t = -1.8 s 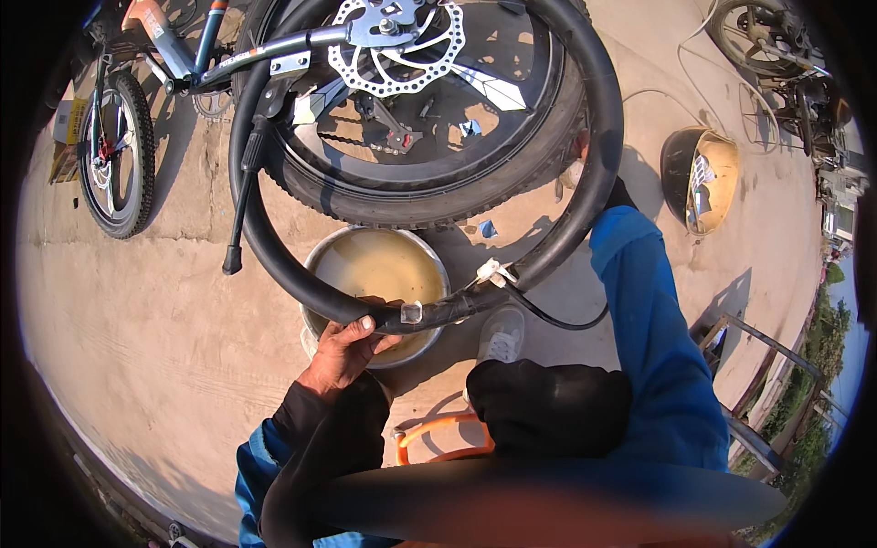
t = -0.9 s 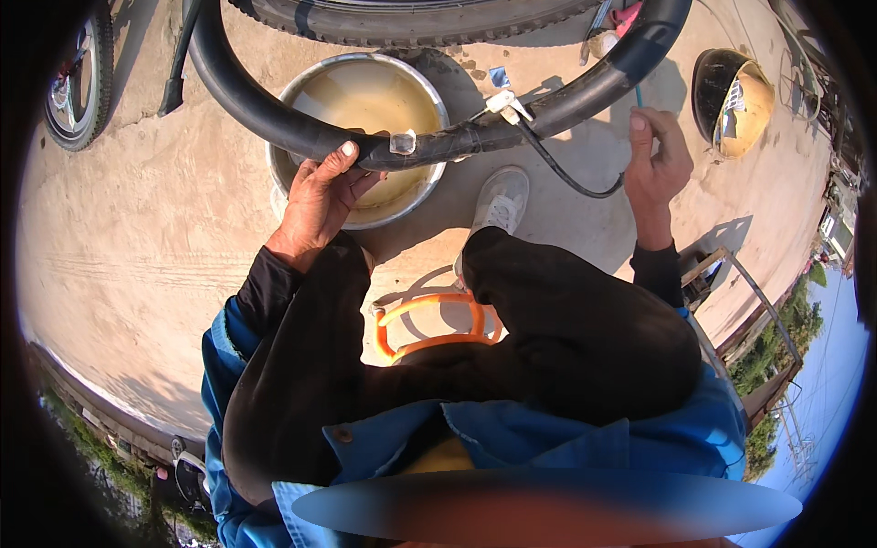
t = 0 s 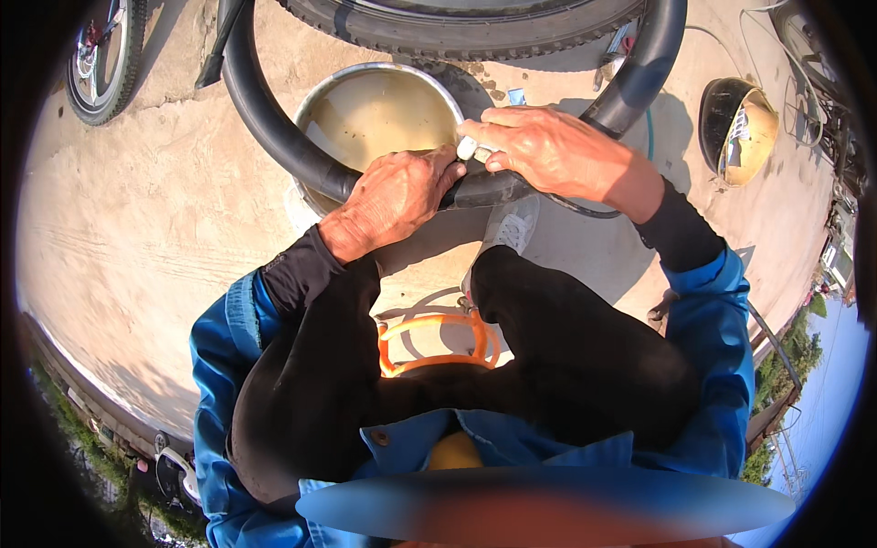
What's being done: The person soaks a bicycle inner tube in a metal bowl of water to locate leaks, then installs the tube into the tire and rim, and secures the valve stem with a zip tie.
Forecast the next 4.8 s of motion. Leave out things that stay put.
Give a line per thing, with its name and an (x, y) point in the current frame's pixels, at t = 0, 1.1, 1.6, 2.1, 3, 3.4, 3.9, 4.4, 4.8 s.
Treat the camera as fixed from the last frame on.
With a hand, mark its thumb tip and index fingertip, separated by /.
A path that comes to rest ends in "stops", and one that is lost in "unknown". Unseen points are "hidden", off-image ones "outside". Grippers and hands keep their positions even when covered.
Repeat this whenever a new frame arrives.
black bicycle inner tube: (469, 192) (452, 210) (459, 185) (455, 163) (408, 153) (398, 150) (391, 152) stops
tire inflator with teal and black hose: (603, 215) (597, 213) (637, 142) (616, 161) stops
left hand: (459, 172)/(445, 165) (438, 197)/(433, 175) (414, 184)/(406, 171) (354, 189)/(372, 145) (311, 152)/(318, 120) (318, 147)/(323, 123) stops
right hand: (499, 163)/(467, 127) (451, 177)/(447, 165) (588, 199)/(582, 189) (528, 165)/(536, 153) (451, 150)/(468, 140) (448, 139)/(471, 124) (442, 142)/(464, 121) stops

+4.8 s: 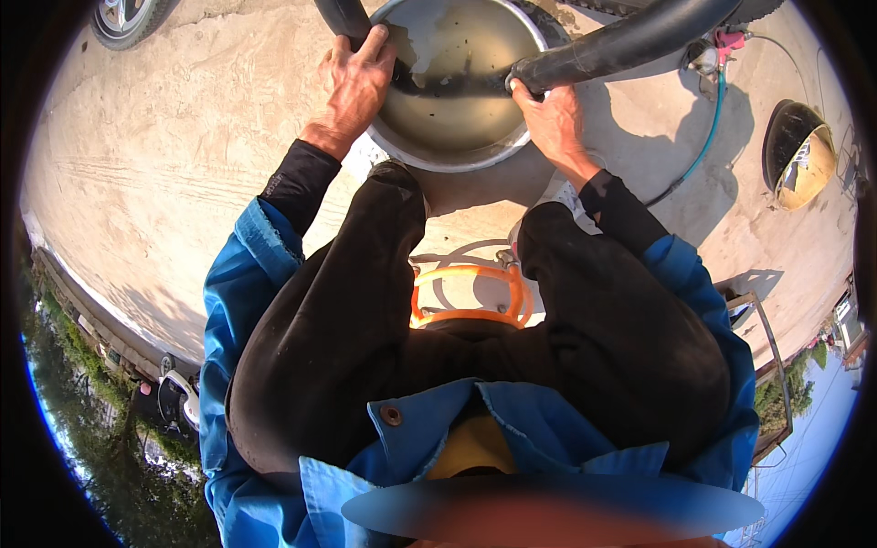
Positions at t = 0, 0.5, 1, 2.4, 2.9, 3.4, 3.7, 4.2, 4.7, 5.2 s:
black bicycle inner tube: (459, 85) (463, 86) (506, 101) (474, 101) (464, 89) (463, 88) (463, 88) (464, 90) (462, 93) (494, 119)
left hand: (380, 69)/(389, 43) (378, 66)/(389, 48) (362, 63)/(347, 24) (375, 56)/(336, 34) (391, 55)/(352, 36) (394, 56)/(361, 33) (394, 57)/(359, 36) (394, 59)/(360, 35) (393, 60)/(359, 33) (382, 52)/(338, 22)
right hand: (512, 84)/(535, 69) (510, 87)/(537, 68) (622, 101)/(634, 79) (531, 104)/(544, 97) (517, 88)/(544, 67) (515, 85)/(536, 72) (514, 85)/(538, 70) (513, 93)/(552, 59) (514, 95)/(555, 58) (577, 123)/(598, 87)

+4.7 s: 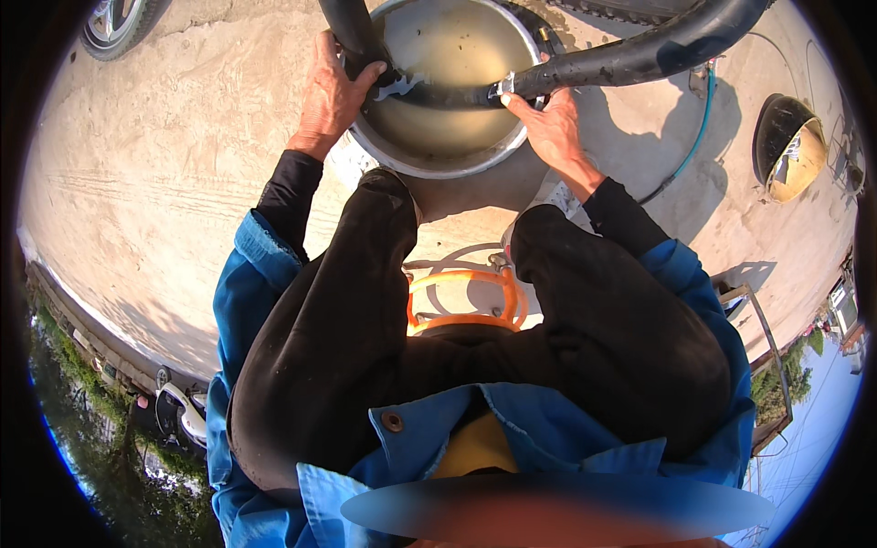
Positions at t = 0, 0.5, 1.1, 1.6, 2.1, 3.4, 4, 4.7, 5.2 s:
black bicycle inner tube: (452, 97) (485, 124) (488, 105) (469, 128) (461, 111) (452, 109) (450, 109) (508, 66) (457, 145)
left hand: (382, 65)/(347, 39) (371, 58)/(326, 28) outside (357, 54)/(316, 39) (367, 68)/(341, 42) (374, 64)/(344, 42) (377, 64)/(349, 44) (339, 74)/(320, 36) outside
right hand: (505, 98)/(545, 59) (569, 125)/(589, 88) (717, 27)/(721, 7) (572, 113)/(582, 101) (514, 97)/(535, 75) (503, 84)/(525, 62) (502, 86)/(527, 62) (494, 106)/(540, 62) (586, 147)/(610, 99)

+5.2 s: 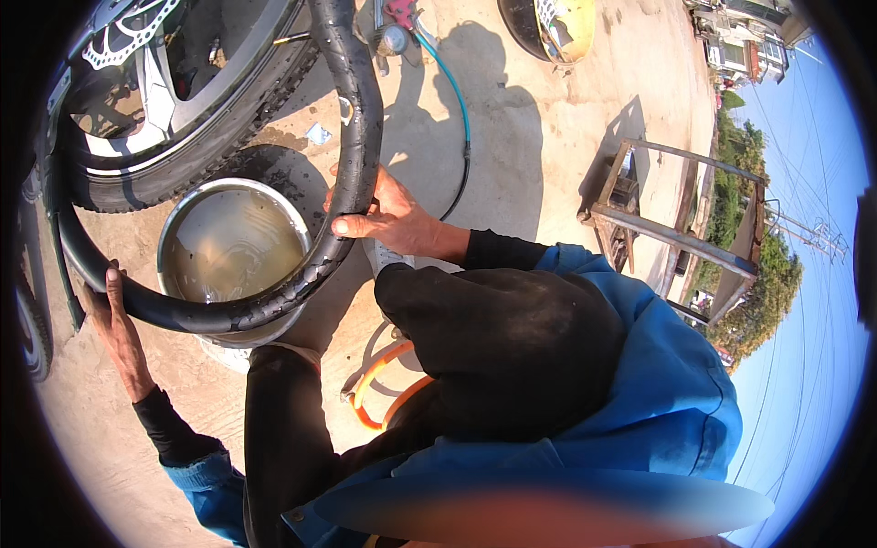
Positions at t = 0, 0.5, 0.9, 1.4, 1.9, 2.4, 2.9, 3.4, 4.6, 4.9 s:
black bicycle inner tube: (267, 307) (253, 257) (278, 281) (264, 270) (264, 268) (266, 267) (268, 268) (266, 270) (281, 257) (277, 241)
left hand: (108, 270)/(103, 261) (102, 283)/(101, 288) (171, 314)/(160, 318) (180, 300)/(160, 305) (190, 296)/(162, 291) (192, 286)/(162, 284) (194, 283)/(165, 283) (194, 281)/(166, 282) (107, 250)/(87, 251) (88, 206)/(76, 219)
right hand: (335, 230)/(334, 165) outside (336, 40)/(369, 9) (305, 202)/(307, 175) (282, 217)/(284, 194) (275, 213)/(279, 186) (275, 216)/(277, 188) (273, 217)/(273, 184) (363, 164)/(382, 111) (390, 55)/(425, 1)

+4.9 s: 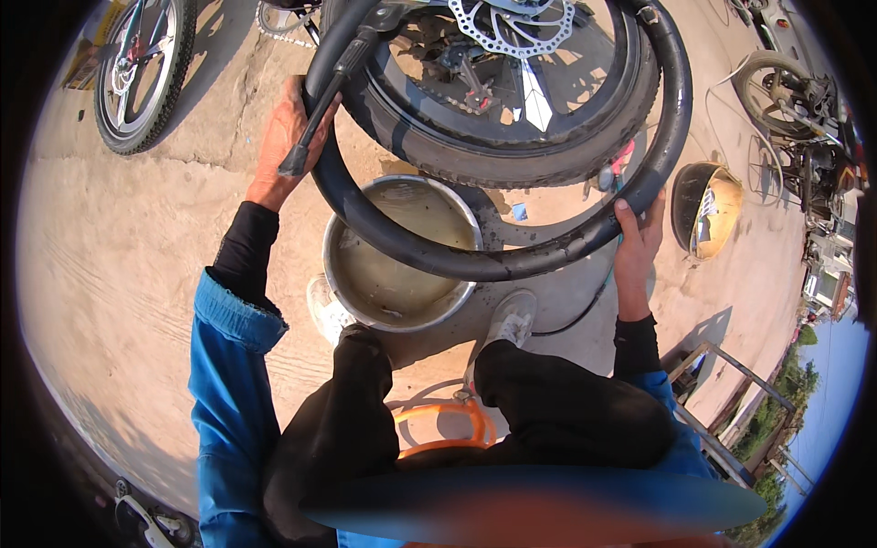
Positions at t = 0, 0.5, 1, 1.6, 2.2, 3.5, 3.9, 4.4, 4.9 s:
black bicycle inner tube: (480, 266) (446, 295) (419, 279) (415, 271) (411, 270) (410, 272) (413, 273) (461, 281) (436, 279)
left hand: (337, 98)/(307, 92) (321, 249)/(302, 253) (343, 245)/(316, 231) (348, 245)/(322, 222) (350, 243)/(325, 229) (351, 251)/(323, 231) (349, 255)/(320, 232) (337, 119)/(295, 96) (288, 217)/(275, 227)
right hand: (619, 199)/(652, 172) (580, 197)/(612, 171) (477, 261)/(484, 248) (458, 249)/(465, 238) (456, 245)/(465, 234) (455, 253)/(468, 233) (462, 259)/(475, 239) (531, 269)/(550, 244) (612, 133)/(634, 99)

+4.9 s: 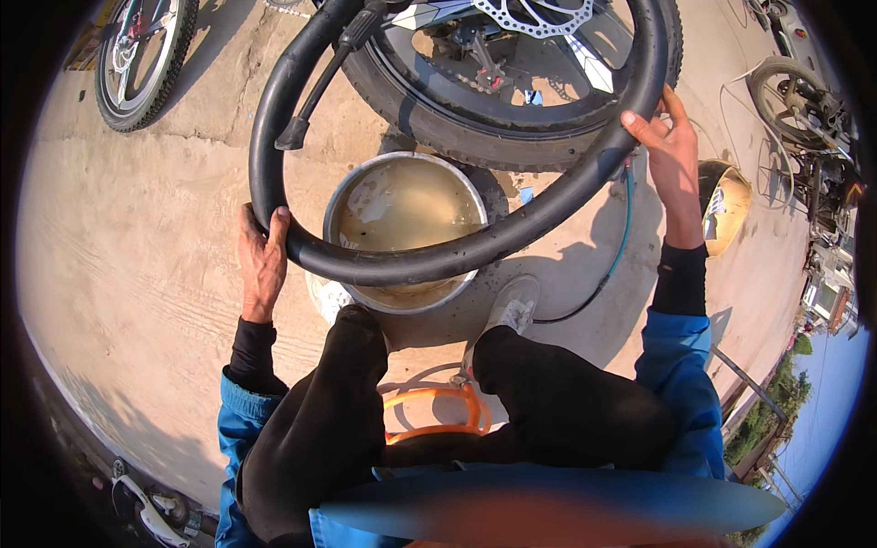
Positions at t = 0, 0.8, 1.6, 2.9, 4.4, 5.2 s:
black bicycle inner tube: (438, 262) (417, 263) (415, 257) (410, 254) (492, 256) (440, 270)
left hand: (287, 193)/(274, 204) (328, 226)/(298, 215) (350, 223)/(323, 199) (352, 222)/(324, 206) (346, 82)/(313, 79) (349, 239)/(328, 235)
right hand: (628, 122)/(651, 89) (488, 245)/(493, 232) (463, 236)/(472, 225) (453, 230)/(466, 215) (601, 229)/(636, 204) (517, 242)/(525, 233)

